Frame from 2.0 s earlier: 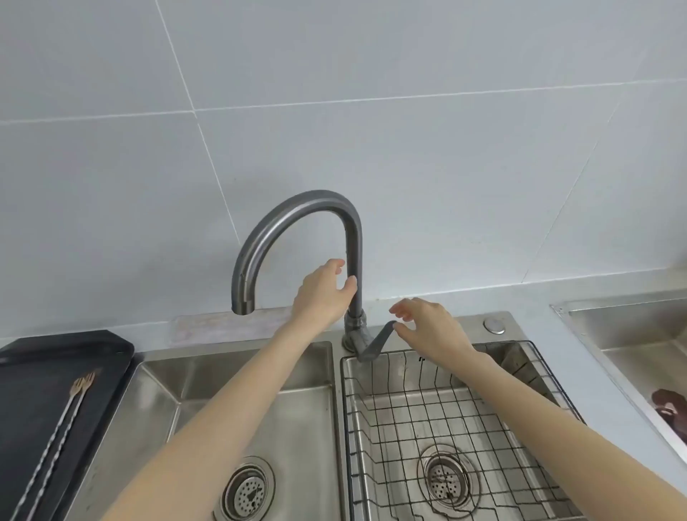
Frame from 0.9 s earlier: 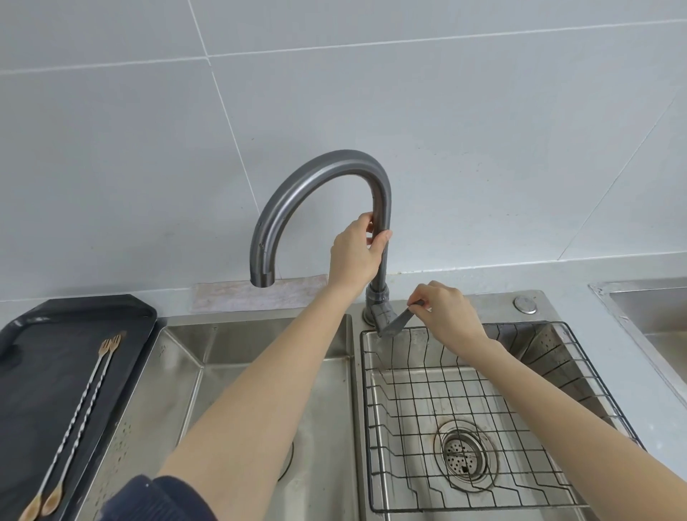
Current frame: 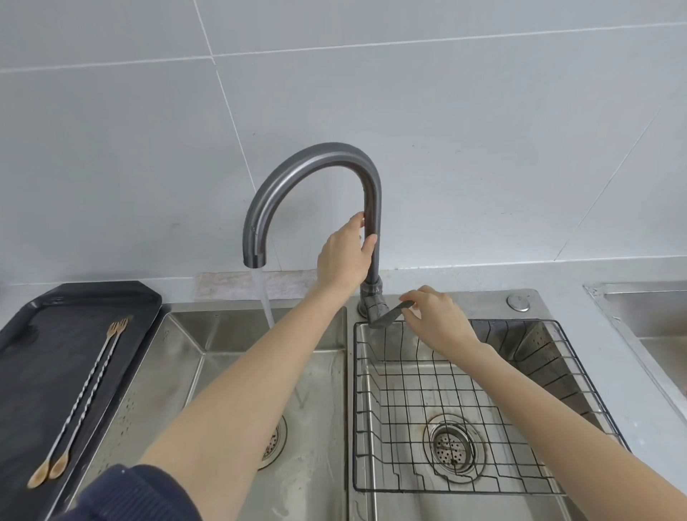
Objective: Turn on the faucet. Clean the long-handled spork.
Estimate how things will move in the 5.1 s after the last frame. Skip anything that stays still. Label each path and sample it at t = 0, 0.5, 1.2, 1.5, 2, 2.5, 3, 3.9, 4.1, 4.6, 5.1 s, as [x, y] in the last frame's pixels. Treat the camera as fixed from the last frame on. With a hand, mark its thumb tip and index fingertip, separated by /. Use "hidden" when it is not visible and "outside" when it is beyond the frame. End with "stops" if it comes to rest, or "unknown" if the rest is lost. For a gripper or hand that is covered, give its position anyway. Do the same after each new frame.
long twisted-handle metal spork: [93, 393] [93, 393] [93, 393] [93, 393] [93, 393] [93, 393] [91, 394] [131, 377] [178, 386] [237, 394] [238, 390]
left hand: [375, 233]/[364, 211] [362, 327]/[348, 272] [232, 392]/[222, 337] [172, 395]/[165, 345] [107, 380]/[107, 346] [78, 396]/[75, 396] [83, 398]/[76, 413] [116, 396]/[124, 394] [165, 405]/[171, 403] [213, 417]/[216, 416] [215, 419]/[218, 418]
right hand: [406, 303]/[399, 295] [389, 360]/[389, 314] [283, 421]/[295, 359] [222, 416]/[240, 365] [142, 395]/[164, 368] [86, 388]/[90, 393] [87, 393]/[95, 401] [134, 366]/[134, 361] [182, 370]/[184, 361] [250, 369]/[246, 366] [267, 337]/[255, 339]

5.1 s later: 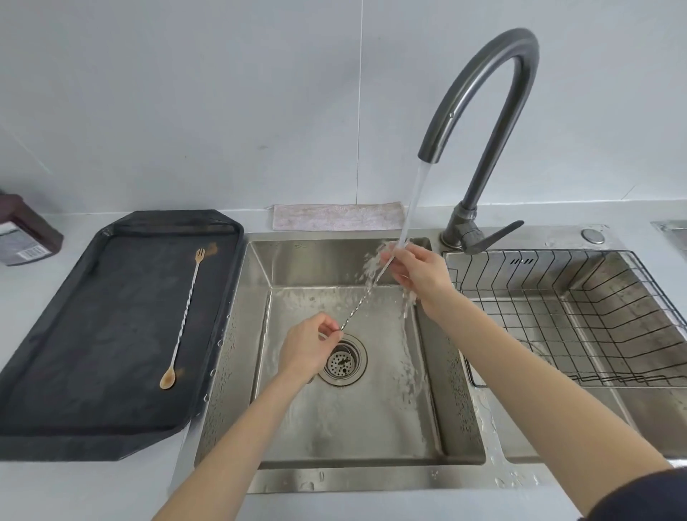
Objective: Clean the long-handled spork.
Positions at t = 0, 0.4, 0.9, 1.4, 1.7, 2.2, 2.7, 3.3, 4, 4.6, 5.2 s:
long twisted-handle metal spork: [362, 301] [367, 291] [388, 277] [394, 257] [381, 250] [361, 269] [360, 281] [349, 274] [393, 251] [401, 270] [401, 243]
left hand: [340, 327]/[339, 327] [344, 318]/[346, 316] [376, 307]/[382, 306] [402, 261]/[405, 261] [392, 251]/[394, 249] [372, 262]/[375, 264] [366, 274]/[371, 279] [358, 267]/[359, 261] [411, 251]/[417, 255] [411, 231]/[417, 237] [411, 211]/[416, 211]
right hand: [392, 250]/[386, 250] [395, 227]/[399, 232] [401, 227]/[390, 222] [412, 249]/[393, 267] [447, 240]/[406, 260] [404, 255]/[399, 246] [396, 240]/[391, 238] [397, 241]/[384, 238] [427, 299]/[417, 305] [397, 332]/[389, 339] [387, 267]/[382, 278]

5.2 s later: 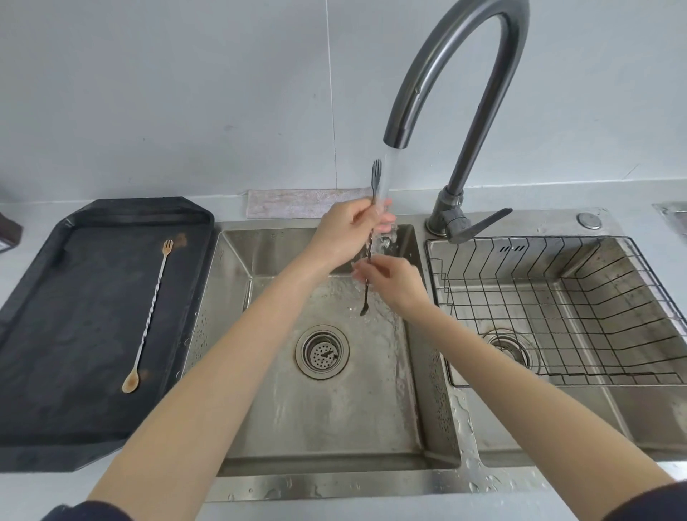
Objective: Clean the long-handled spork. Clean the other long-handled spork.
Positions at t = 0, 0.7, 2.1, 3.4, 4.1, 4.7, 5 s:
long twisted-handle metal spork: [370, 238] [345, 284] [349, 349] [351, 355] stops
long twisted-handle metal spork: [150, 315] [150, 315] [150, 315] [150, 315] [157, 313] [173, 290] [209, 284]
left hand: [382, 202]/[390, 200] [340, 267]/[343, 264] [344, 350]/[351, 342] [148, 309]/[148, 299] [147, 320]/[147, 319] [160, 300]/[167, 295] [202, 298]/[209, 292]
right hand: [361, 261]/[357, 273] [359, 312]/[350, 314] [364, 360]/[355, 359] [186, 301]/[195, 293] [162, 317]/[161, 320] [165, 283]/[169, 275] [218, 256]/[215, 253]

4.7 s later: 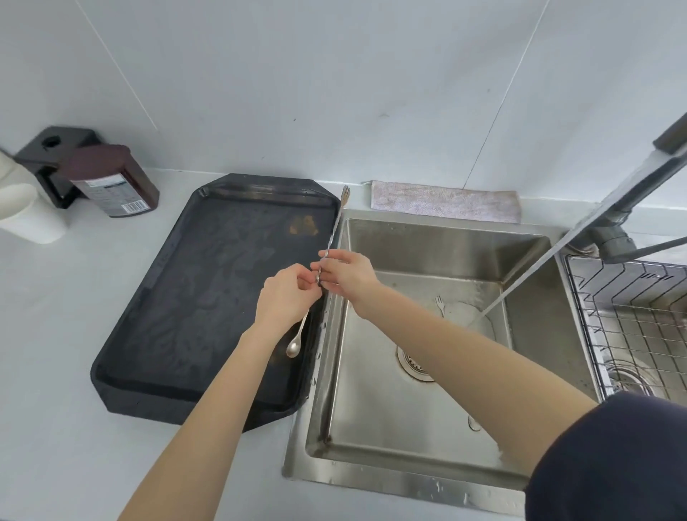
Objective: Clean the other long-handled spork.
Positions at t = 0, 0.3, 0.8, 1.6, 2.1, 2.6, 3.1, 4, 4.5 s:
long twisted-handle metal spork: [320, 273] [366, 273] [482, 307] [510, 303] [513, 297] [530, 275] [523, 242] [527, 287] [534, 301]
left hand: [312, 281]/[313, 276] [360, 285]/[361, 280] [461, 322]/[459, 319] [500, 315]/[491, 317] [507, 308]/[503, 309] [548, 283]/[557, 283] [507, 245]/[520, 243] [552, 239]/[545, 232] [577, 237]/[567, 243]
right hand: [319, 264]/[316, 257] [382, 246]/[380, 242] [508, 272]/[513, 277] [548, 240]/[557, 237] [563, 233]/[541, 229] [543, 255]/[519, 256] [564, 275]/[539, 263] [538, 248]/[528, 263] [537, 267]/[529, 272]

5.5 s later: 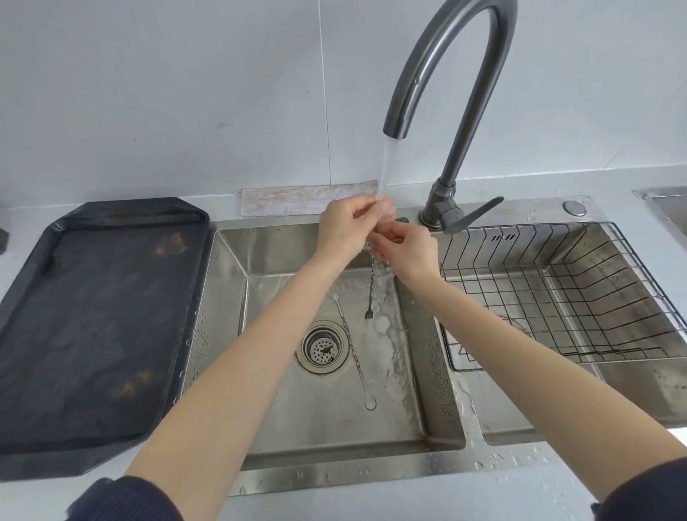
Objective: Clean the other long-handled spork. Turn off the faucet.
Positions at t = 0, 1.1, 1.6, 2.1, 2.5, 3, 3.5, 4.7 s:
long twisted-handle metal spork: [374, 252] [375, 238] [361, 236] [331, 280] [323, 324] [322, 354] [321, 356] [330, 369]
left hand: [383, 201]/[387, 201] [384, 195]/[392, 191] [362, 225]/[372, 230] [331, 285]/[336, 275] [325, 334]/[331, 325] [327, 358]/[334, 354] [321, 356]/[328, 356] [354, 329]/[349, 298]
right hand: [369, 229]/[366, 233] [371, 258]/[367, 269] [363, 275]/[358, 277] [342, 311]/[340, 313] [338, 348]/[336, 347] [349, 371]/[340, 368] [347, 374]/[338, 376] [402, 343]/[398, 311]

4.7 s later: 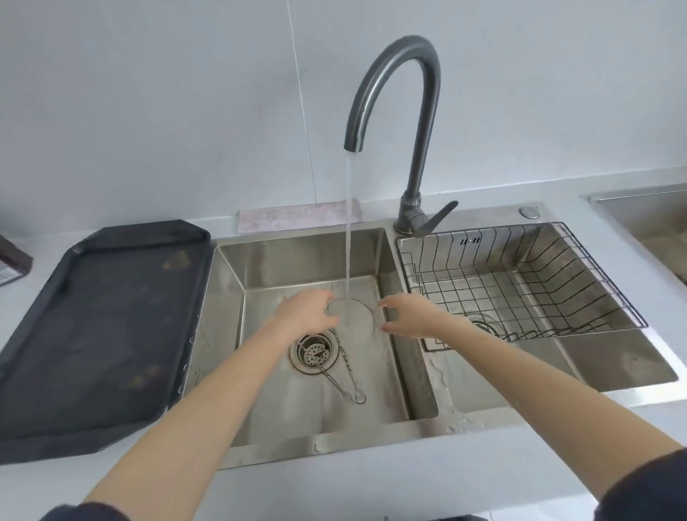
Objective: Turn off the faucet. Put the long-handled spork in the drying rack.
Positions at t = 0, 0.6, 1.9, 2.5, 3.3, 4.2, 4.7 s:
left hand: [336, 315]/[333, 292] [423, 227]/[409, 201] [425, 141]/[416, 142] [425, 141]/[412, 141] [378, 218]/[367, 200] [291, 314]/[287, 315] [299, 350]/[302, 359]
right hand: [379, 326]/[376, 302] [447, 263]/[442, 247] [450, 201]/[445, 204] [447, 195]/[441, 197] [402, 247]/[392, 227] [343, 315]/[342, 310] [342, 338]/[345, 342]

